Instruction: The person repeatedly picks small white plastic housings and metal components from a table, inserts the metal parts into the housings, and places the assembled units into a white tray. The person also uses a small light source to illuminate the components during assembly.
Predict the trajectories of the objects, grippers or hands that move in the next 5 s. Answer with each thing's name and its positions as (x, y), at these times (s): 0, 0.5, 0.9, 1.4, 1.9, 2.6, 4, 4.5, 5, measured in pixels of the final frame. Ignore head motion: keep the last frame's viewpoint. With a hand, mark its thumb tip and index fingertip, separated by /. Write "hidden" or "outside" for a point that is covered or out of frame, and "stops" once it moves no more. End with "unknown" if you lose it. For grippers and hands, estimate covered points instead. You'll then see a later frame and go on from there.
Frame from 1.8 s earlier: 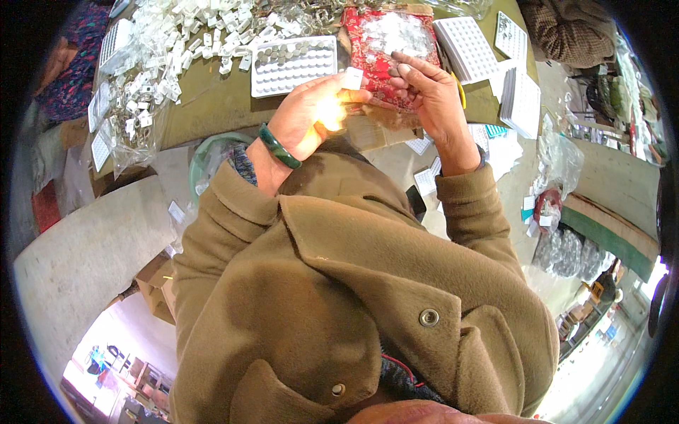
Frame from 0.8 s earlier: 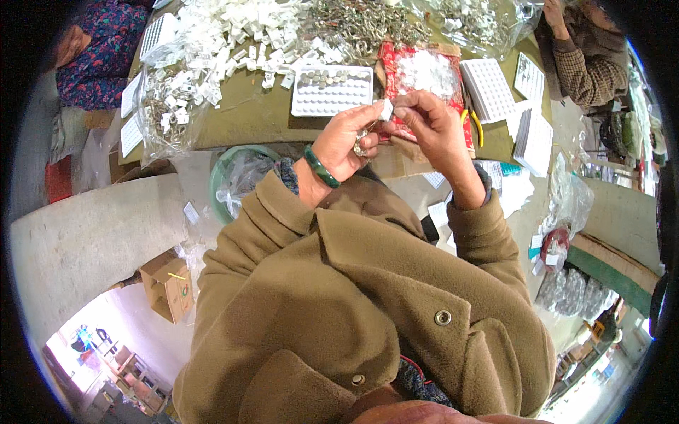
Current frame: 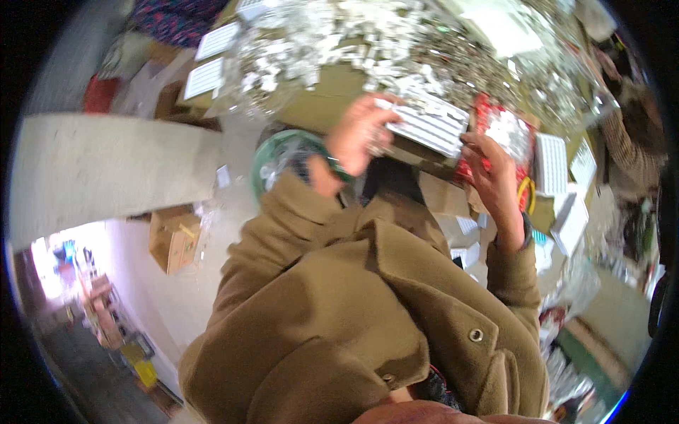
coiled LED wire with green circuit board: hidden hidden hidden hidden (465, 93) (410, 146) (422, 158) (408, 168) (388, 158)
white hinged plastic housing: hidden hidden hidden hidden hidden hidden hidden (360, 95) (374, 117)
left hand: (392, 114)/(398, 102) (310, 55)/(306, 37) (383, 104)/(391, 96) (386, 112)/(398, 108) (416, 107)/(426, 103) (417, 128)/(417, 129) (384, 104)/(386, 104) (360, 89)/(359, 95) (375, 123)/(374, 111)
right hand: (467, 151)/(466, 138) (505, 125)/(503, 117) (456, 96)/(464, 95) (469, 100)/(476, 99) (464, 83)/(463, 81) (428, 120)/(420, 108) (428, 130)/(431, 128) (406, 140)/(412, 143) (386, 129)/(389, 128)

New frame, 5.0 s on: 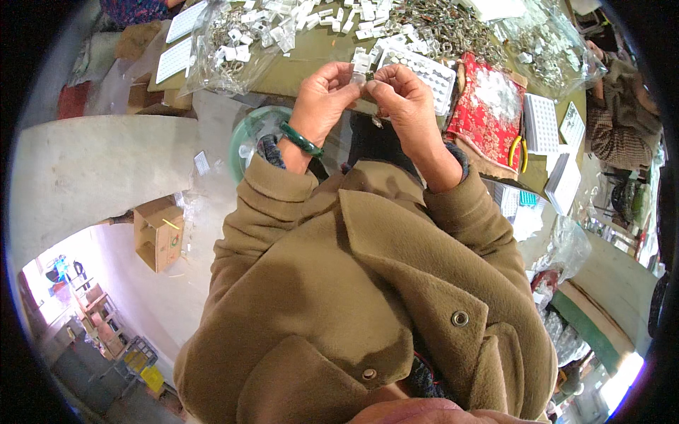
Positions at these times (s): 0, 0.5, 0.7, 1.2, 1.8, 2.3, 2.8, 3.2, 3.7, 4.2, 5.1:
coiled LED wire with green circuit board: (377, 117) (382, 127) (375, 123) (383, 125) (379, 123) (397, 106) (348, 97) (349, 105) (391, 119) (405, 128) hidden
white hinged plastic housing: (359, 76) (364, 85) (366, 83) (369, 83) (371, 87) (364, 84) (321, 89) (330, 94) (368, 93) (387, 96) (403, 94)
left hand: (359, 81)/(358, 70) (356, 91)/(363, 74) (357, 90)/(365, 72) (359, 90)/(364, 73) (364, 86)/(369, 82) (363, 97)/(361, 103) (316, 95)/(326, 88) (316, 100)/(328, 95) (364, 106)/(375, 99) (384, 106)/(393, 103) (391, 94)/(400, 92)
right hand: (373, 86)/(376, 85) (381, 89)/(382, 87) (383, 88)/(382, 88) (383, 89)/(382, 91) (377, 97)/(378, 93) (384, 103)/(381, 86) (350, 99)/(352, 83) (356, 109)/(361, 93) (436, 79)/(438, 77) (429, 76)/(429, 69) (416, 87)/(421, 80)

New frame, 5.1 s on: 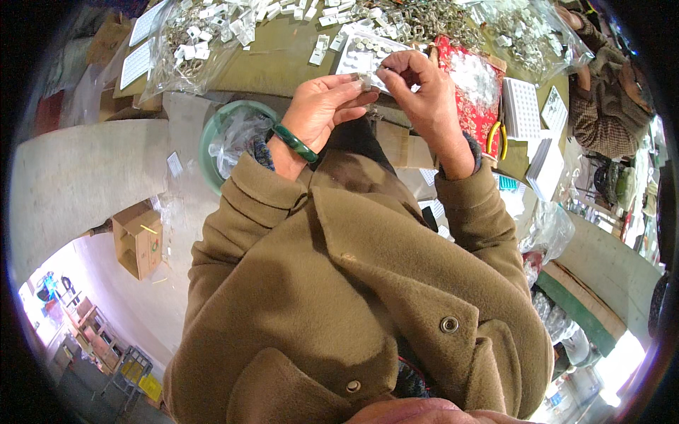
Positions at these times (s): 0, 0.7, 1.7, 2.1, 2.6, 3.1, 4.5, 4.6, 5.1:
coiled LED wire with green circuit board: hidden (366, 131) (361, 146) (364, 162) (369, 156) (375, 132) (443, 151) (447, 152) (387, 160)
white hinged plastic housing: (369, 82) (360, 95) (337, 113) (347, 124) (360, 119) (372, 95) (462, 128) (449, 128) (411, 131)
silver button battery: (380, 70) (361, 106) hidden hidden hidden hidden hidden hidden hidden
silver button battery: hidden hidden hidden (350, 134) (358, 134) (368, 98) hidden hidden hidden
left hand: (356, 83)/(366, 80) (352, 108)/(359, 101) (332, 125)/(343, 122) (341, 139)/(352, 128) (356, 131)/(364, 121) (357, 102)/(367, 95) (450, 115)/(458, 130) (440, 121)/(447, 135) (409, 130)/(419, 138)
right hand: (383, 74)/(389, 66) (378, 104)/(372, 92) (385, 61)/(382, 50) (359, 131)/(361, 122) (373, 131)/(371, 129) (382, 88)/(376, 85) (462, 135)/(468, 112) (455, 143)/(461, 122) (457, 108)/(455, 98)

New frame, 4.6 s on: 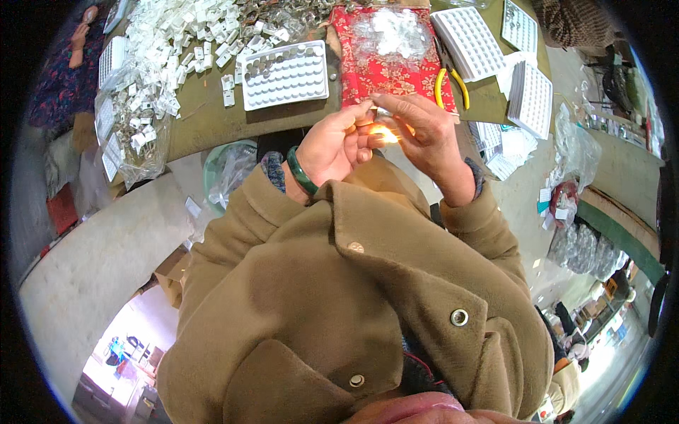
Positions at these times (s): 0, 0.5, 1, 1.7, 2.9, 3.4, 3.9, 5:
coiled LED wire with green circuit board: (382, 134) (319, 169) (316, 156) (344, 127) hidden (256, 131) (230, 113) (233, 111)
white hinged plastic housing: (375, 106) (330, 131) (330, 120) (358, 82) (332, 95) (243, 96) (216, 75) (223, 68)
coiled LED wire with green circuit board: hidden hidden hidden hidden hidden hidden outside (287, 16)
left hand: (364, 103)/(379, 113) (325, 132)/(343, 133) (323, 120)/(341, 123) (345, 79)/(363, 81) (330, 97)/(337, 103) (235, 92)/(249, 87) (206, 77)/(218, 74) (208, 73)/(218, 66)
right hand: (387, 119)/(380, 96) (381, 77)/(377, 66) (377, 70)/(374, 61) (391, 68)/(387, 67) (350, 94)/(342, 87) (259, 16)/(259, 3) outside outside

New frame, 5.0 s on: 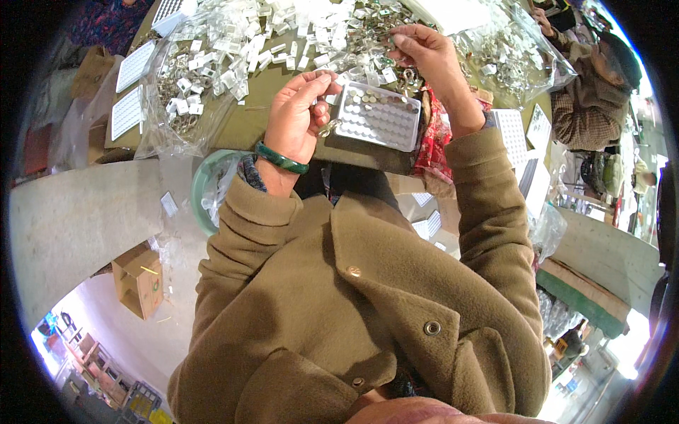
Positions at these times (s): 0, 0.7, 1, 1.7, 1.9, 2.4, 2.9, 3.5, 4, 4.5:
coiled LED wire with green circuit board: (328, 128) (325, 148) (335, 182) hidden hidden hidden (313, 184) (336, 185) hidden hidden
white hinged plastic housing: (337, 82) hidden hidden hidden hidden (280, 106) hidden hidden hidden hidden
coiled LED wire with green circuit board: (403, 66) (351, 94) (352, 138) (364, 148) (361, 158) (376, 167) (368, 168) (358, 177) (360, 175) (349, 146)
white hinged plastic housing: (316, 102) (316, 102) (316, 102) (316, 102) (316, 102) (298, 88) (344, 137) (351, 133) (353, 126) (333, 126)
left hand: (321, 79)/(331, 77) (340, 92)/(345, 91) (341, 127)/(344, 127) (352, 148)/(352, 146) (341, 148)/(344, 144) (301, 100)/(293, 100) (331, 128)/(338, 130) (340, 137)/(344, 121) (346, 138)/(349, 117) (333, 132)/(338, 124)
right hand: (402, 34)/(392, 30) (362, 77)/(350, 64) (365, 124)/(357, 107) (368, 141)/(371, 134) (378, 133)/(380, 130) (373, 142)/(378, 142) (364, 140)/(364, 137) (365, 141)/(364, 139) (357, 140)/(357, 138) (359, 147)/(360, 129)

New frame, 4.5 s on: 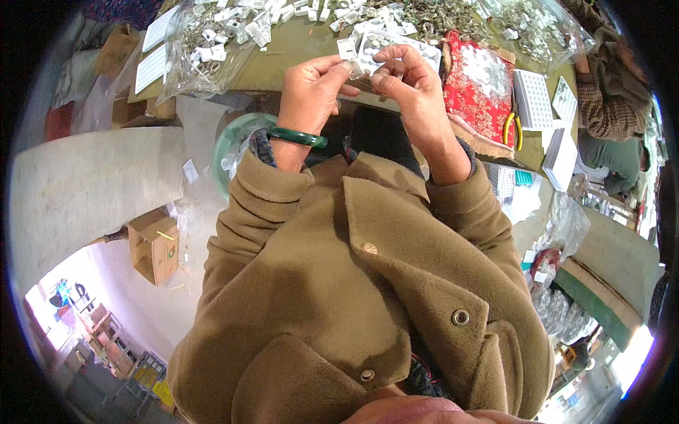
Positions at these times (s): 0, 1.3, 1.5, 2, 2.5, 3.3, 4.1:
white hinged plastic housing: hidden (329, 90) (335, 90) (347, 103) (341, 91) hidden (368, 99)
coiled LED wire with green circuit board: (366, 78) (375, 94) (376, 86) (382, 107) (372, 95) (369, 102) hidden
white hinged plastic housing: (350, 58) (351, 55) (355, 54) (360, 71) (355, 57) (364, 73) (386, 71)
silver button battery: hidden hidden hidden hidden (382, 44) (366, 73) hidden
left hand: (350, 64)/(356, 61) (339, 57)/(350, 61) (341, 62)/(354, 60) (357, 84)/(366, 80) (348, 68)/(358, 66) (360, 80)/(368, 75) (377, 75)/(382, 78)
right hand: (376, 78)/(377, 61) (404, 80)/(400, 76) (431, 68)/(426, 68) (391, 54)/(393, 50) (392, 46)/(387, 41) (376, 78)/(380, 72) (437, 60)/(438, 58)

